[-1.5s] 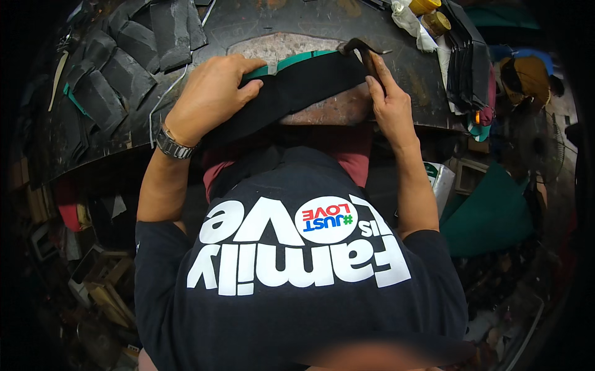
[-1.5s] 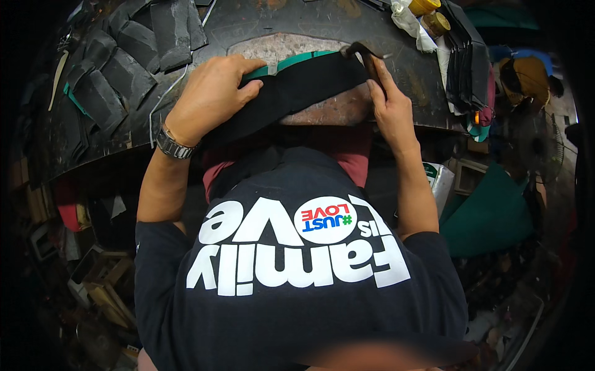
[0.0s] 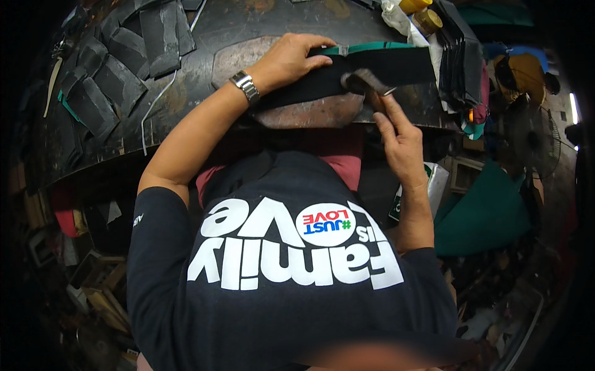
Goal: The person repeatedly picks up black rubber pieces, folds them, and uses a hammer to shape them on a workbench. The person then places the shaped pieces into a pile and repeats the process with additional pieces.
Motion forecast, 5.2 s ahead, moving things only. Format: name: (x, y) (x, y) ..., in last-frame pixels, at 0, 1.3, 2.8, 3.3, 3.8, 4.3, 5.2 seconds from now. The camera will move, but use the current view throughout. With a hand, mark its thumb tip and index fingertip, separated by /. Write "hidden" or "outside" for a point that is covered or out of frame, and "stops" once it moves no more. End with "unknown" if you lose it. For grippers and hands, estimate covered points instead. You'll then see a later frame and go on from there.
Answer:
hammer with wooden handle: (374, 96) (332, 86) (330, 109) (402, 84) (402, 89) (401, 93) (401, 93)
black strip with green edge: (342, 72) (345, 67) (282, 99) (280, 94) (381, 51) (460, 47) (464, 37)
left hand: (330, 61)/(334, 43) (266, 89)/(270, 55) (244, 108)/(253, 89) (244, 104)/(254, 83) (252, 57)/(282, 35) (257, 88)/(259, 70) (173, 57)/(191, 6)
right hand: (377, 112)/(384, 88) (330, 106)/(335, 76) (335, 128)/(334, 100) (397, 92)/(407, 76) (411, 73)/(419, 57) (475, 57)/(478, 48) (190, 132)/(183, 44)

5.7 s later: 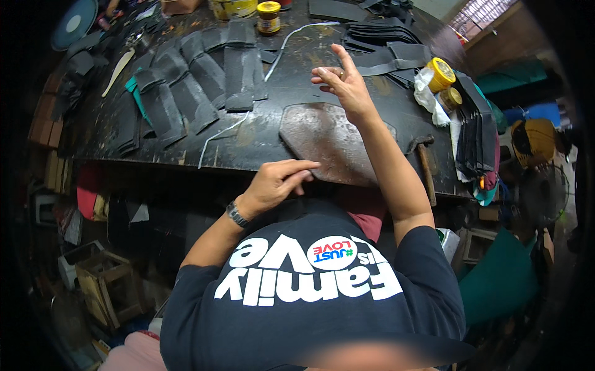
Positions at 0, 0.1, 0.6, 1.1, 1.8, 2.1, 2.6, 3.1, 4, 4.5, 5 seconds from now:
stack of black rubber pieces: (379, 33) (379, 33) (379, 33) (372, 37) (391, 1) (364, 34) (343, 117) (358, 65) (363, 65) stops
black strip with green backing: (240, 63) (240, 63) (240, 63) (240, 63) (240, 63) (240, 63) (240, 63) (240, 63) (250, 72) (267, 60) (328, 141)
left hand: (304, 173)/(315, 164) (294, 163)/(304, 156) (300, 156)/(302, 147) (299, 161)/(302, 152) (298, 161)/(301, 151) (275, 107)/(280, 94) (316, 96)/(331, 99) (354, 64)/(360, 69) (250, 59)/(238, 55) (261, 57)/(264, 55) (283, 119)/(268, 94)
right hand: (318, 69)/(333, 47) (326, 66)/(342, 46) (391, 40)/(391, 13) (396, 40)/(383, 20) (411, 10)/outside (382, 15)/outside (372, 110)/(372, 83) (377, 102)/(388, 64) (289, 80)/(296, 54) (278, 67)/(287, 42) (382, 148)/(359, 121)

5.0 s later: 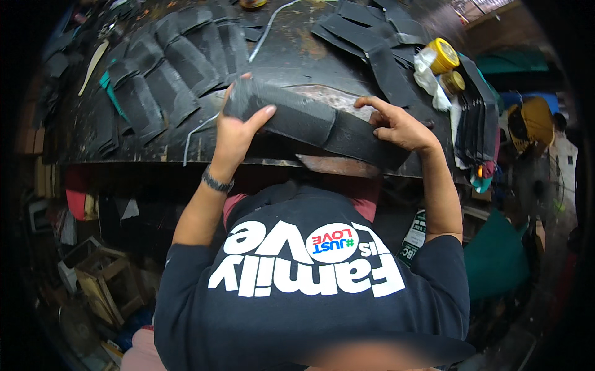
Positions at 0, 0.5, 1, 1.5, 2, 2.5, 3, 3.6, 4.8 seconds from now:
black strip with green backing: (321, 125) (341, 139) (340, 134) (337, 133) (337, 133) (337, 133) (337, 133) (339, 137) (334, 141)
black stitched rubber piece: hidden (381, 56) (380, 54) (400, 55) (338, 184) (345, 157) (344, 145) (344, 145) (330, 155)
left hand: (270, 105)/(253, 77) (333, 162)/(348, 131) (322, 129)/(349, 111) (308, 58)/(314, 37) (323, 172)/(317, 160) (327, 137)/(322, 129) (326, 130)/(320, 124) (323, 129)/(316, 127) (331, 134)/(339, 109)
right hand: (379, 134)/(355, 104) (388, 116)/(377, 105) (367, 71)/(390, 37) (387, 71)/(422, 29) (361, 169)/(364, 154) (364, 143)/(374, 141) (361, 136)/(371, 132) (361, 137)/(371, 134) (342, 142)/(347, 129)

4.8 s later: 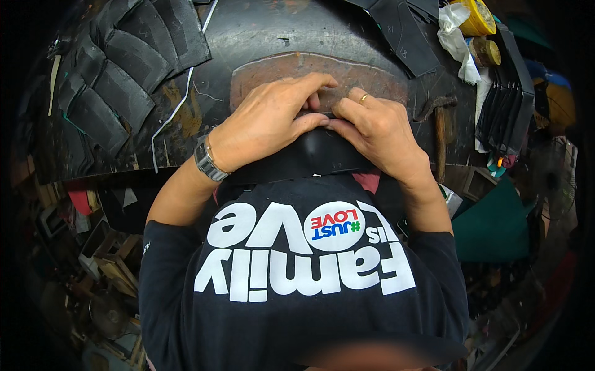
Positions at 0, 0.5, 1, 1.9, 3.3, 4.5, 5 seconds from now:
black strip with green backing: (327, 116) (323, 116) (329, 113) (333, 110) (344, 77) (344, 62) (338, 51)
black stitched rubber piece: (316, 151) (305, 151) (308, 152) (310, 150) (323, 126) (330, 133) (324, 138)
left hand: (319, 117)/(330, 84) (303, 127)/(316, 99) (296, 136)/(327, 123) (304, 138)/(323, 121) (284, 115)/(282, 105) (313, 103)/(320, 84) (310, 102)/(315, 82)
right hand: (335, 126)/(342, 111) (371, 133)/(369, 94) (365, 125)/(370, 85) (376, 119)/(397, 79) (355, 160)/(350, 137) (355, 63)/(338, 45) (343, 128)/(365, 59)

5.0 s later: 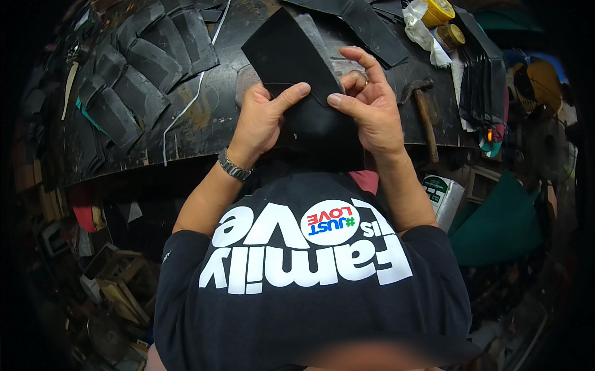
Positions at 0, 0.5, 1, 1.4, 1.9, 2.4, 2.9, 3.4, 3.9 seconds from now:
hammer with wooden handle: (425, 116) (425, 116) (425, 116) (425, 116) (425, 116) (425, 116) (425, 116) (428, 103) (336, 107)
black strip with green backing: (321, 51) (315, 68) (307, 68) (300, 67) (291, 67) (298, 103) (321, 104) (328, 98) (299, 103)
black stitched rubber piece: (316, 116) (306, 115) (307, 119) (303, 125) (299, 130) (290, 141) hidden hidden hidden
left hand: (301, 86)/(304, 73) (261, 55)/(261, 46) (269, 64)/(267, 59) (261, 65)/(259, 57) (256, 64)/(250, 62) (245, 84)/(264, 67) (264, 139)/(276, 94) (306, 94)/(294, 76) (277, 87)/(276, 70)
right hand: (330, 102)/(340, 48) (322, 110)/(327, 49) (312, 86)/(321, 26) (305, 96)/(310, 28) (302, 105)/(303, 35) (321, 170)/(310, 128) (315, 135)/(310, 86) (421, 110)/(432, 92) (341, 127)/(337, 103)

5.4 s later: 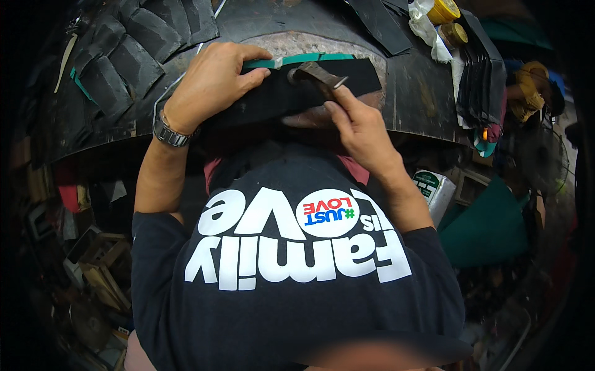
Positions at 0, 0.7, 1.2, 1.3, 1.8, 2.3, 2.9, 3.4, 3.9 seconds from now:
hammer with wooden handle: (329, 89) (388, 99) (341, 89) (339, 87) (306, 88) (292, 81) (380, 76) (376, 97) (412, 97)
black strip with green backing: (281, 90) (365, 75) (354, 67) (354, 66) (348, 66) (348, 66) (344, 71) (336, 78) (325, 79)
left hand: (265, 71)/(265, 56) (344, 63)/(351, 42) (267, 58)/(279, 31) (260, 66)/(270, 41) (253, 78)/(258, 53) (253, 83)/(260, 54) (290, 78)/(289, 47) (293, 86)/(292, 53) (280, 90)/(286, 62)
right hand: (333, 107)/(330, 80) (392, 115)/(398, 92) (348, 109)/(344, 80) (349, 108)/(345, 78) (322, 109)/(315, 84) (313, 101)/(306, 75) (373, 104)/(378, 75) (381, 115)/(381, 90) (408, 112)/(416, 93)

